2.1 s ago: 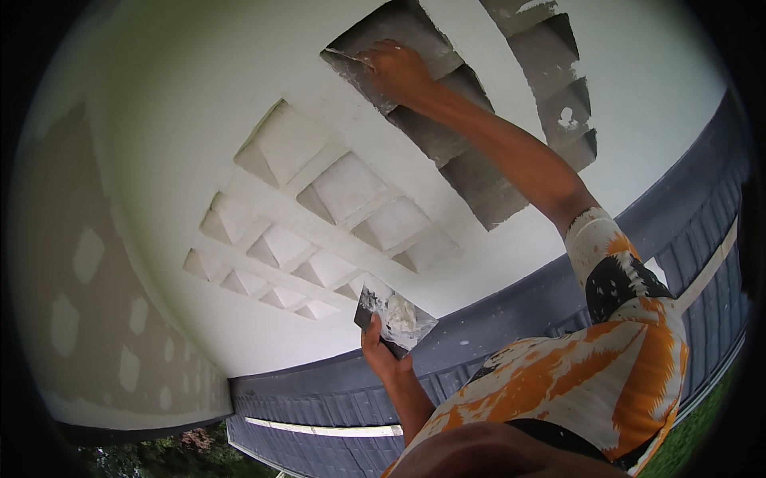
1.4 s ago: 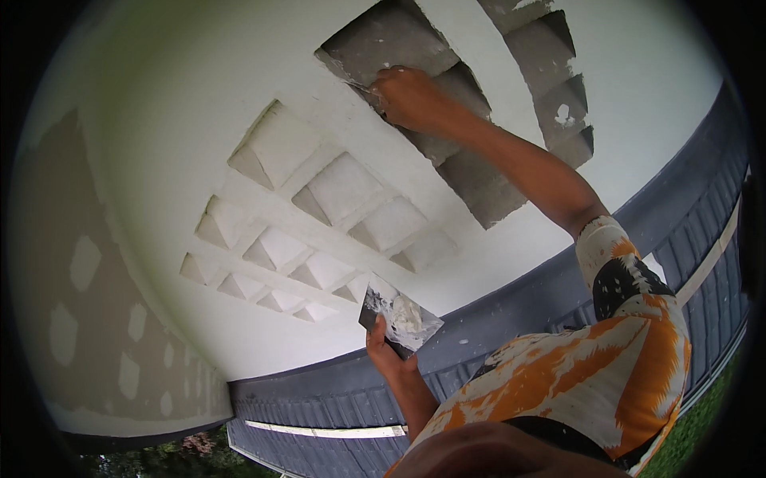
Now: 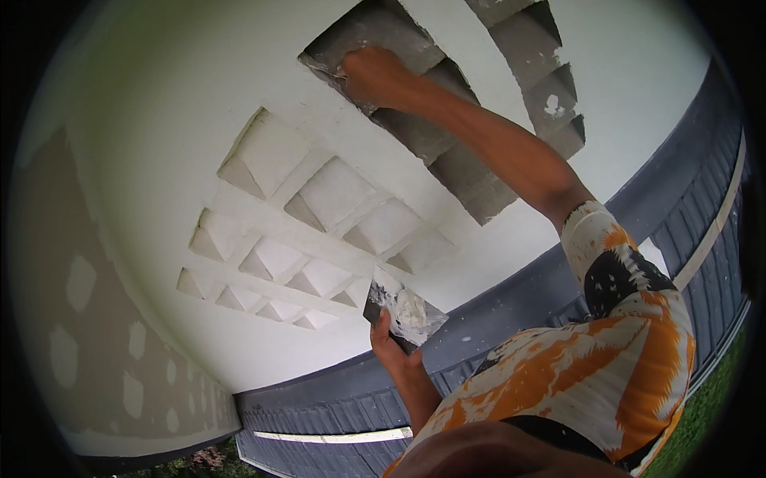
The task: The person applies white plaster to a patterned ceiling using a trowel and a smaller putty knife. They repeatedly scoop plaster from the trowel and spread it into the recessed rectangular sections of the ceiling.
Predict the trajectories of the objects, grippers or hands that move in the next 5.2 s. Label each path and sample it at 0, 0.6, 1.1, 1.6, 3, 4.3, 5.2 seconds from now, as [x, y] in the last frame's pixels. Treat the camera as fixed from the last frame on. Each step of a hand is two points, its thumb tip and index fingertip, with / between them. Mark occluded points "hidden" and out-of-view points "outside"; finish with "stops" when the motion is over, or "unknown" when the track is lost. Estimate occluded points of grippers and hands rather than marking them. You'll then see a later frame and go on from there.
flat rectangular metal trowel: [403, 311] [404, 314] [405, 313] [408, 311] [392, 322] [402, 313] [402, 313]
small wooden-handled putty knife: [336, 75] [353, 83] [351, 70] [343, 52] [335, 72] [370, 94] [342, 62]
left hand: [384, 310]/[385, 296] [383, 314]/[386, 301] [386, 313]/[387, 300] [388, 313]/[391, 299] [384, 326]/[387, 318] [385, 312]/[389, 300] [386, 314]/[391, 301]
right hand: [355, 77]/[353, 76] [363, 88]/[352, 79] [361, 80]/[351, 71] [358, 69]/[345, 56] [346, 86]/[339, 74] [377, 90]/[371, 94] [359, 72]/[352, 69]

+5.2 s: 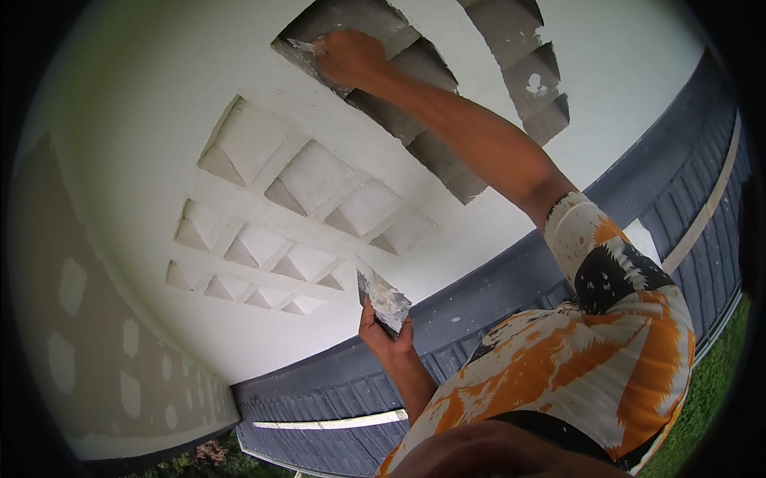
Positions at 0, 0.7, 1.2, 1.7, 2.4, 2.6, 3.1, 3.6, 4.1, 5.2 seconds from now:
flat rectangular metal trowel: [383, 299] [383, 266] [380, 274] [374, 327] [391, 313] [406, 302] [383, 309] [363, 300] [342, 244] [360, 252]
small wooden-handled putty knife: [311, 48] [398, 227] [327, 55] [308, 71] [339, 63] [306, 57] [337, 93] [384, 139] [386, 237] [381, 235]
left hand: [366, 300]/[372, 287] [372, 267]/[374, 262] [368, 273]/[370, 271] [365, 328]/[366, 322] [382, 318]/[382, 310] [394, 303]/[395, 299] [370, 313]/[370, 300] [351, 300]/[352, 288] [321, 246]/[321, 235] [344, 251]/[344, 245]
right hand: [328, 56]/[322, 54] [418, 228]/[400, 215] [345, 57]/[338, 50] [325, 71]/[321, 73] [353, 66]/[341, 59] [324, 63]/[320, 59] [357, 96]/[340, 88] [393, 144]/[384, 139] [422, 237]/[384, 244] [406, 226]/[383, 235]

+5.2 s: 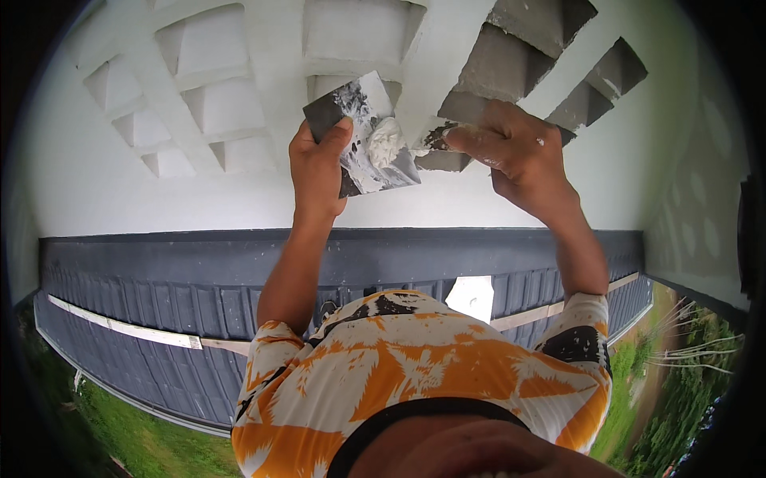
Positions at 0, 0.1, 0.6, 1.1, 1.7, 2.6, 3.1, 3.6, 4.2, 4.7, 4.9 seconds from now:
flat rectangular metal trowel: [363, 135] [361, 131] [361, 134] [361, 125] [315, 199] [298, 220] [301, 222] [294, 226] [299, 225] [311, 233] [324, 226]
small wooden-handled putty knife: [445, 139] [424, 144] [450, 141] [446, 150] outside [574, 1] [583, 7] [593, 17] [583, 7] [592, 16] [590, 12]
left hand: [345, 119]/[347, 112] [343, 118]/[344, 108] [338, 121]/[342, 111] [340, 115]/[340, 106] [296, 192]/[298, 182] [282, 214]/[287, 209] [282, 216]/[287, 211] [275, 219]/[280, 215] [280, 219]/[284, 213] [294, 226]/[297, 218] [303, 220]/[307, 211]
right hand: [482, 154]/[460, 143] [470, 152]/[441, 143] [481, 155]/[458, 142] [482, 165]/[465, 155] [585, 25]/[575, 6] [586, 23]/[586, 21] [596, 29]/[596, 32] [610, 35]/[603, 25] [600, 28]/[596, 27] [617, 44]/[601, 22] [609, 40]/[603, 29]

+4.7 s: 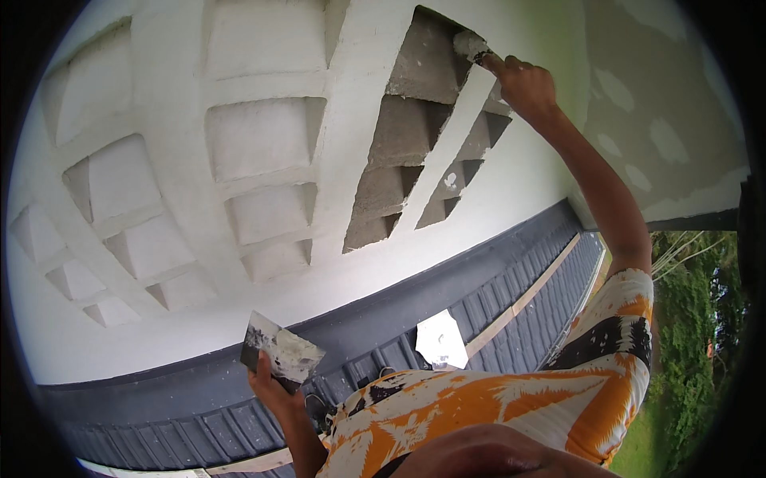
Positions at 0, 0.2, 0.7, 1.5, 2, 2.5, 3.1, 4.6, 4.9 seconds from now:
flat rectangular metal trowel: [280, 353] [291, 343] [287, 355] [307, 351] [299, 356] [304, 354] [303, 355] [332, 341] [336, 343]
small wooden-handled putty knife: [479, 53] [476, 50] [476, 50] [473, 46] [466, 53] [467, 31] [459, 65] [477, 38] [473, 27]
left hand: [262, 351]/[261, 342] [270, 344]/[268, 333] [269, 357]/[266, 342] [288, 353]/[282, 334] [284, 358]/[275, 337] [287, 355]/[281, 333] [288, 355]/[280, 333] [316, 341]/[307, 317] [322, 343]/[312, 319]
right hand: [506, 72]/[487, 56] [498, 71]/[490, 62] [494, 71]/[487, 62] [451, 82]/[446, 82] [443, 86]/[440, 82] [445, 75]/[445, 70] [435, 97]/[435, 92] [451, 69]/[450, 65] [445, 70]/[445, 68]

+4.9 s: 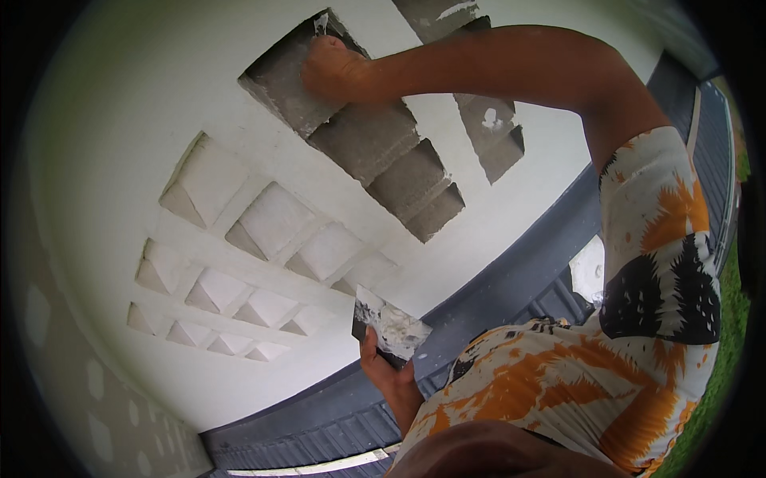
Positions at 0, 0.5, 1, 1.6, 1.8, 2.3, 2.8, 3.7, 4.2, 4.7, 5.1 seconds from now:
flat rectangular metal trowel: [389, 326] [390, 331] [394, 323] [397, 319] [396, 323] [379, 296] [371, 264] [355, 285] [339, 290] [333, 300] [333, 296]
small wooden-handled putty knife: [322, 29] [328, 52] [320, 34] [322, 27] [350, 47] [397, 159] [439, 211] [404, 272] [401, 294] [376, 280] [388, 273]
left hand: [369, 329]/[370, 311] [371, 332]/[372, 316] [374, 326]/[374, 310] [377, 320]/[378, 304] [376, 325]/[376, 307] [356, 295]/[361, 280] [347, 273]/[349, 257] [341, 282]/[341, 276] [329, 289]/[329, 284] [319, 303]/[319, 292] [319, 299]/[318, 289]
right hand: [345, 75]/[343, 75] [360, 88]/[355, 86] [352, 79]/[345, 77] [334, 71]/[331, 68] [364, 92]/[358, 89] [406, 162]/[394, 162] [454, 212]/[441, 211] [435, 273]/[403, 280] [420, 290]/[397, 295] [396, 287]/[373, 286] [415, 274]/[380, 279]

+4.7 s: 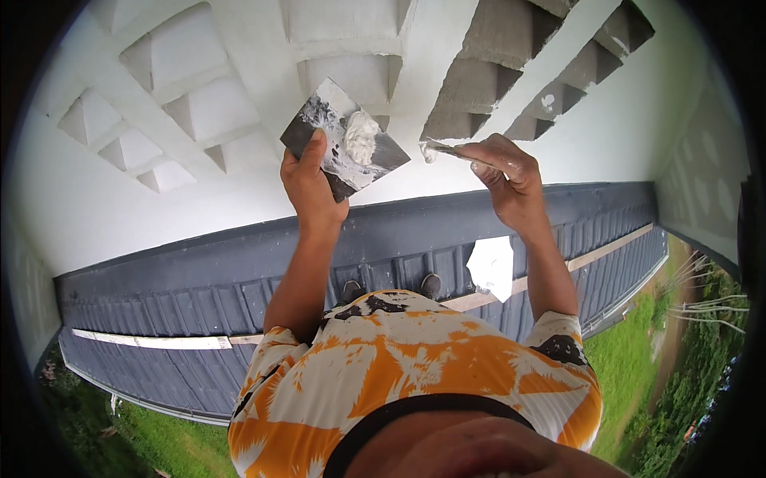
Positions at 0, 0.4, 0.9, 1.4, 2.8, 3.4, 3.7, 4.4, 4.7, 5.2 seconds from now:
flat rectangular metal trowel: [345, 140] [363, 134] [358, 113] [350, 214] [319, 244] [313, 240] [317, 235] [309, 237] [323, 240] [313, 239]
small wooden-handled putty knife: [452, 152] [467, 153] [466, 161] outside outside [609, 27] [590, 10] [594, 21] outside outside
left hand: [326, 134]/[326, 121] [342, 128]/[341, 115] [329, 111]/[330, 105] [334, 207]/[333, 201] [306, 238]/[309, 234] [300, 234]/[302, 227] [302, 229]/[303, 223] [293, 234]/[293, 227] [303, 238]/[304, 230] [296, 237]/[295, 228]
right hand: [465, 172]/[452, 156] [485, 172]/[469, 155] [496, 165]/[476, 150] outside [609, 26]/[608, 7] [609, 32]/[609, 31] [595, 16]/[597, 21] [604, 30]/[605, 35] outside outside

